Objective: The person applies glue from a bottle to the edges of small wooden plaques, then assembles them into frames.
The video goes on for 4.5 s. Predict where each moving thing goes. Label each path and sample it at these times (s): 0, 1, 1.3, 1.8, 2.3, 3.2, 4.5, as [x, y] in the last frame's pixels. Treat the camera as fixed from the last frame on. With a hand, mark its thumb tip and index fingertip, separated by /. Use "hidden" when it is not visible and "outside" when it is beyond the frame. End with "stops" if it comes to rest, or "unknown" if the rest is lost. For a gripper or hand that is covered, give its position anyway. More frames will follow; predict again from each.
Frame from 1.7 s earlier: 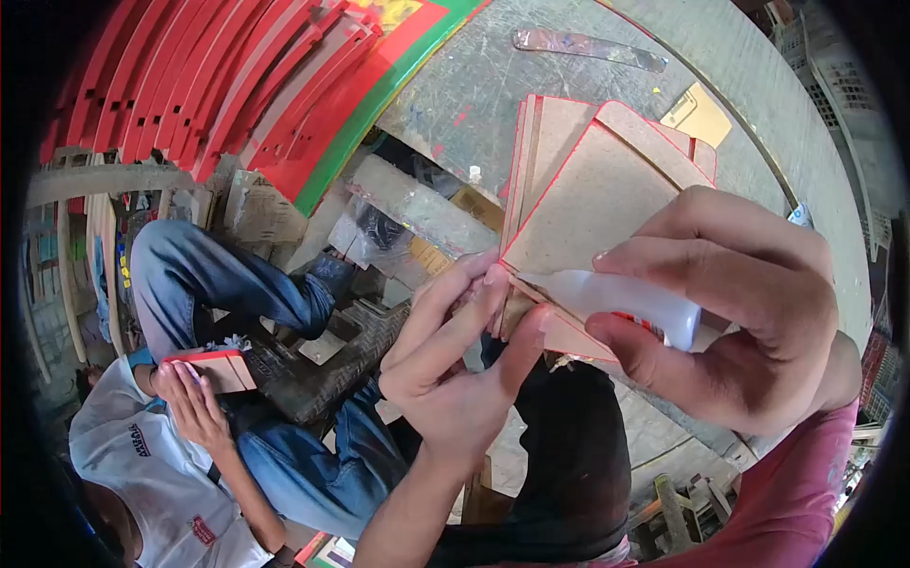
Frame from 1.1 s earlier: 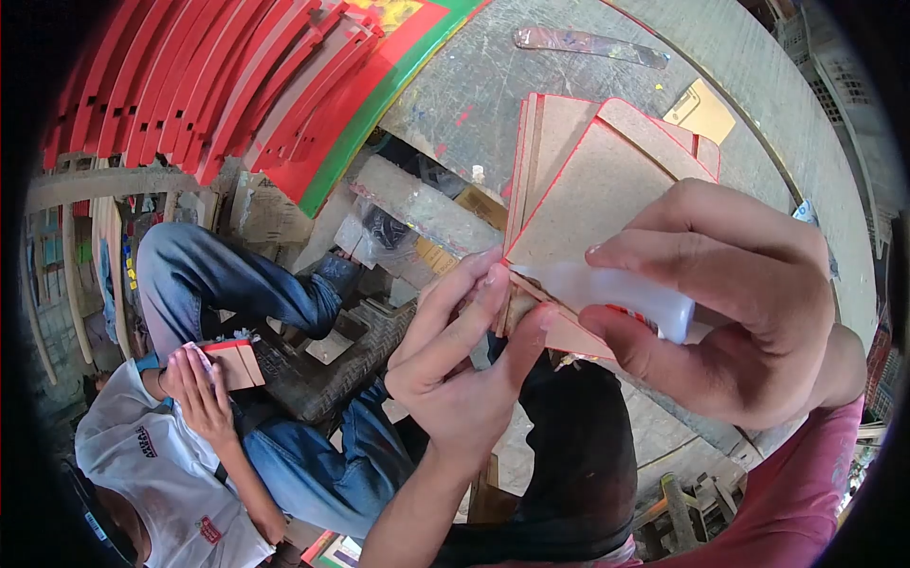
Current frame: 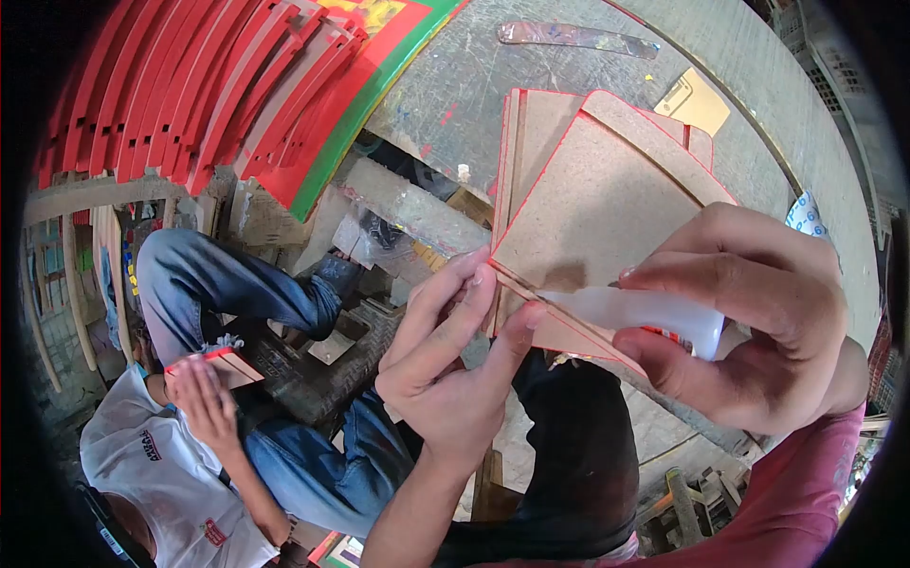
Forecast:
white plastic glue bottle: [644, 314] [625, 303] [626, 299] [739, 157] [780, 313] [725, 319] hidden
red-edged wooden plaque: [609, 234] [611, 229] [613, 225] [629, 245] [634, 258] [638, 265] hidden
left hand: [533, 313]/[490, 269] [531, 313]/[491, 269] [532, 311]/[493, 269] [530, 312]/[490, 266] [523, 308]/[478, 259] [519, 291]/[475, 248] unknown
right hand: [646, 347]/[643, 287] [626, 337]/[623, 273] [620, 336]/[625, 265] [756, 167]/[735, 107] [688, 356]/[776, 209] [655, 373]/[761, 217] unknown

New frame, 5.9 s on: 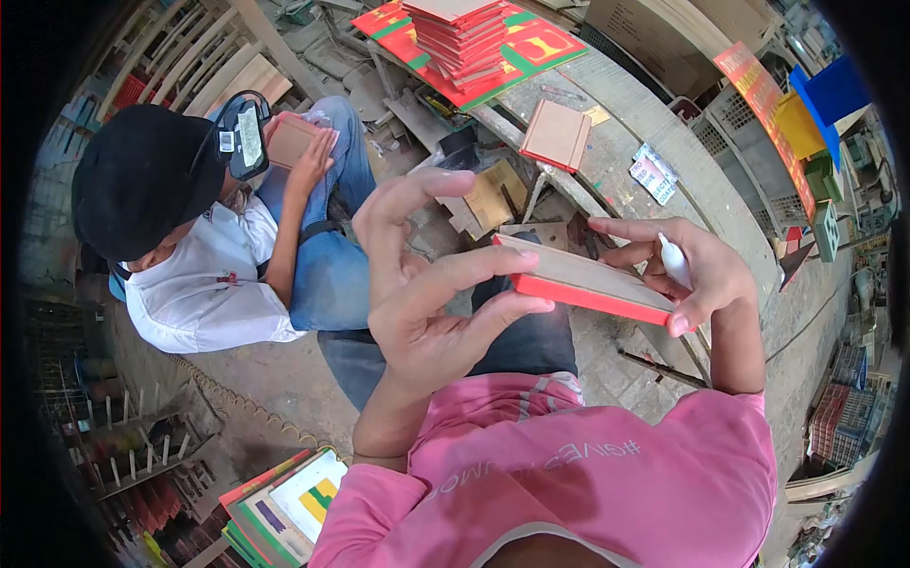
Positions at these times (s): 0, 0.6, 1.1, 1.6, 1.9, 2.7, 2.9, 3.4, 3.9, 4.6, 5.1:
white plastic glue bottle: [675, 263] [668, 275] [646, 290] [602, 313] [624, 296] [697, 240] [695, 244] [694, 247] [686, 248] stops
red-edged wooden plaque: [590, 281] [572, 276] [562, 254] [558, 260] [545, 284] [541, 300] [538, 301] [536, 303] [529, 370] [489, 382] [504, 375]
left hand: [546, 311]/[520, 255] [528, 303]/[498, 272] [559, 325]/[495, 219] [587, 332]/[511, 158] [567, 309]/[510, 174] [561, 292]/[528, 200] [547, 278]/[526, 197] [537, 272]/[521, 201] [540, 332]/[547, 286] [480, 401]/[474, 372] [492, 394]/[479, 371]
right hand: [666, 338]/[599, 225] [651, 355]/[598, 222] [600, 358]/[601, 201] [568, 371]/[583, 221] [586, 308]/[577, 272] [686, 226]/[687, 234] [680, 228]/[688, 239] [677, 234]/[696, 238] [563, 349]/[565, 297] [526, 367]/[548, 337] [526, 375]/[562, 345]

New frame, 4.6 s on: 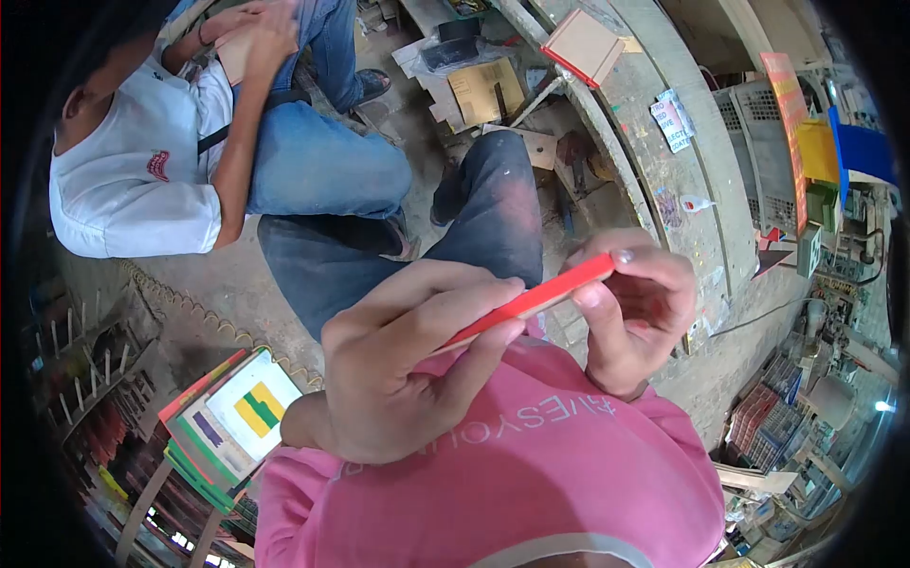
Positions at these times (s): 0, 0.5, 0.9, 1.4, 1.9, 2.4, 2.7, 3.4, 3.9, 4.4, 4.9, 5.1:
red-edged wooden plaque: [522, 304] [554, 299] [557, 296] [552, 284] [542, 268] [522, 251] [513, 224] [507, 184] [495, 174] [517, 220] stops
left hand: [502, 330]/[512, 288] [527, 323]/[532, 290] [530, 327]/[535, 295] [528, 312]/[531, 283] [518, 315]/[527, 288] [522, 313]/[530, 277] [539, 320]/[546, 262] [526, 304]/[500, 282] [483, 261]/[484, 237] [499, 214]/[509, 215] [501, 219]/[507, 232] [500, 217]/[514, 224]
right hand: [570, 290]/[611, 256] [577, 302]/[643, 273] [577, 314]/[646, 284] [566, 299]/[629, 278] [559, 305]/[614, 290] [548, 300]/[598, 298] [546, 304]/[569, 300] [533, 312]/[552, 306] [511, 263]/[524, 270] [517, 227]/[522, 213] [512, 233]/[523, 228] [512, 231]/[523, 224]

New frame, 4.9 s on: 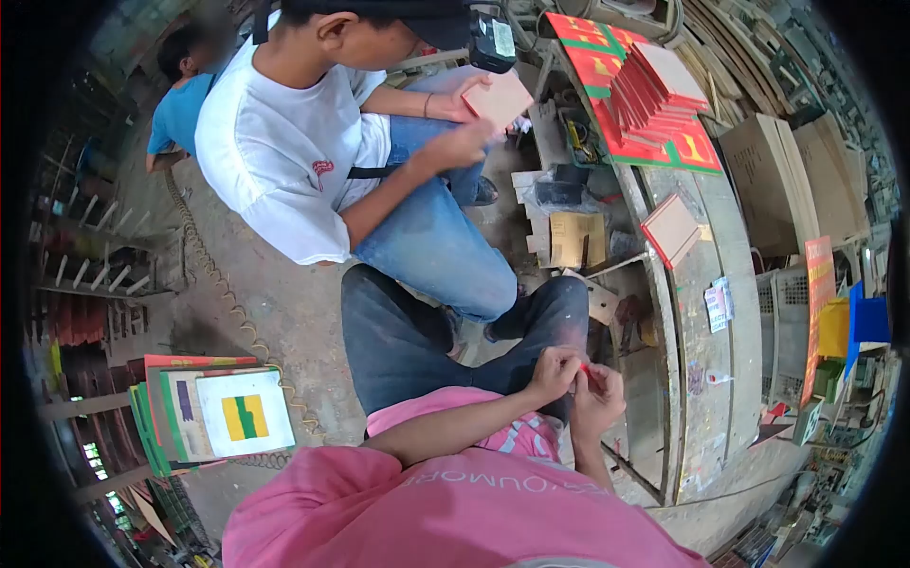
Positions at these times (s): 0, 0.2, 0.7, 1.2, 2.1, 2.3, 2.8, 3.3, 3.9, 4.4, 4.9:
red-edged wooden plaque: [586, 369] [585, 367] [596, 368] [603, 369] [609, 357] [610, 361] [609, 361] [610, 361] [613, 360] [608, 395] [559, 457]
flat metal wrench: hidden hidden hidden hidden [661, 406] [664, 402] [680, 410] [652, 399] [639, 389] [684, 393] [628, 412]
left hand: [576, 357]/[575, 369] [575, 355]/[582, 363] [580, 356]/[585, 365] [587, 346]/[591, 345] [599, 362]/[604, 350] [599, 365]/[606, 354] [601, 368]/[608, 357] [602, 369]/[608, 359] [604, 368]/[610, 358] [607, 382]/[614, 377] [585, 436]/[592, 427]
right hand: [580, 370]/[590, 369] [581, 369]/[591, 366] [594, 368]/[604, 364] [619, 343]/[633, 343] [636, 414]/[632, 406] [636, 418]/[629, 413] [648, 420]/[637, 415] [624, 413]/[619, 411] [620, 409]/[612, 408] [670, 404]/[663, 391] [624, 426]/[613, 418]

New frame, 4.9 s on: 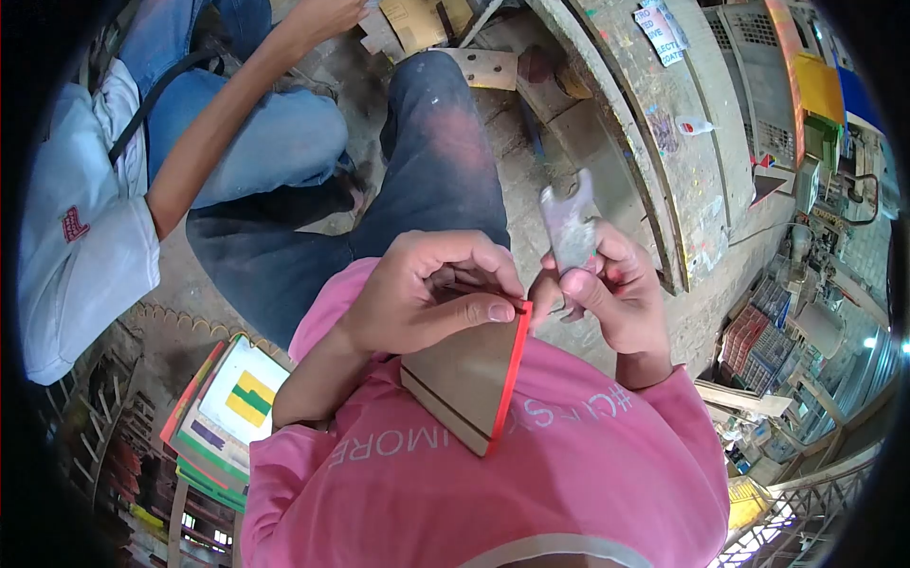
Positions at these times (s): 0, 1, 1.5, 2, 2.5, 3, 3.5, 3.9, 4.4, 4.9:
red-edged wooden plaque: [469, 369] [462, 407] [464, 412] [463, 410] [464, 410] [465, 413] [463, 407] [458, 410] [469, 379] [436, 434]
flat metal wrench: [572, 239] [557, 311] [645, 329] [589, 316] [545, 335] [582, 332] [589, 328] [576, 335] [702, 110] [642, 105]
left hand: [503, 312]/[511, 287] [488, 324]/[504, 315] [496, 331]/[511, 319] [497, 331]/[514, 321] [497, 332]/[517, 323] [497, 329]/[517, 317] [498, 327]/[519, 318] [496, 322]/[516, 311] [479, 276]/[514, 252] [457, 320]/[474, 294]
right hand: [572, 272]/[547, 256] [610, 334]/[611, 321] [587, 327]/[585, 313] [578, 337]/[580, 321] [578, 346]/[583, 320] [570, 338]/[573, 316] [559, 338]/[562, 319] [567, 338]/[571, 313] [709, 138]/[677, 146] [654, 133]/[632, 147]

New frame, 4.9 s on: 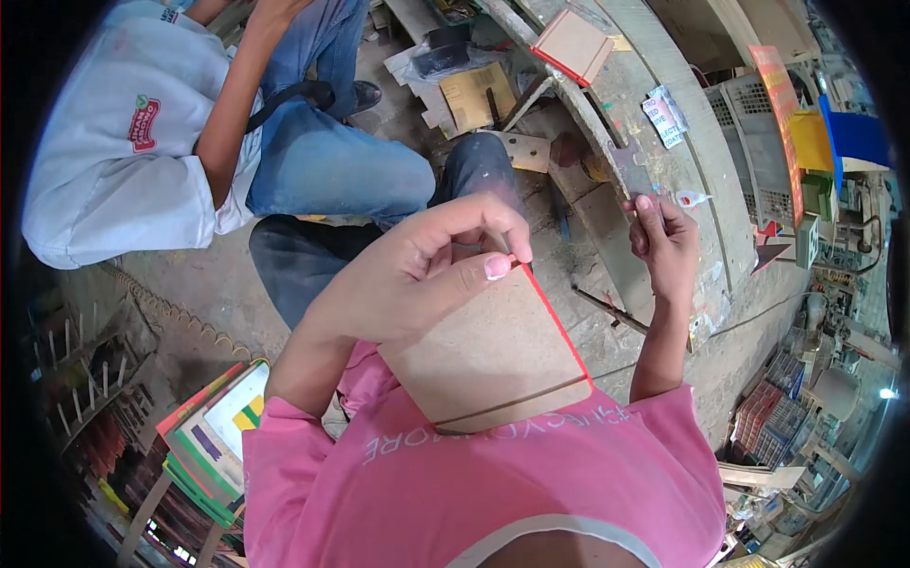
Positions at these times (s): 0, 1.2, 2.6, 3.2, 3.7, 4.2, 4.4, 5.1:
red-edged wooden plaque: [486, 346] [587, 233] [509, 198] [514, 199] [519, 196] [515, 196] [518, 195] [522, 360]
flat metal wrench: [631, 179] [681, 210] [560, 195] [553, 223] [515, 220] [545, 221] [545, 223] [632, 293]
left hand: [509, 268]/[518, 258] [576, 254]/[572, 206] [507, 207]/[510, 187] [504, 212]/[512, 192] [504, 212]/[511, 192] [499, 211]/[506, 191] [500, 211]/[508, 191] [556, 339]/[570, 303]
right hand: [639, 198]/[625, 211] [608, 239]/[637, 249] [549, 215]/[551, 223] [539, 247]/[535, 253] [525, 243]/[525, 245] [520, 241]/[524, 248] [528, 242]/[529, 246] [651, 289]/[635, 278]

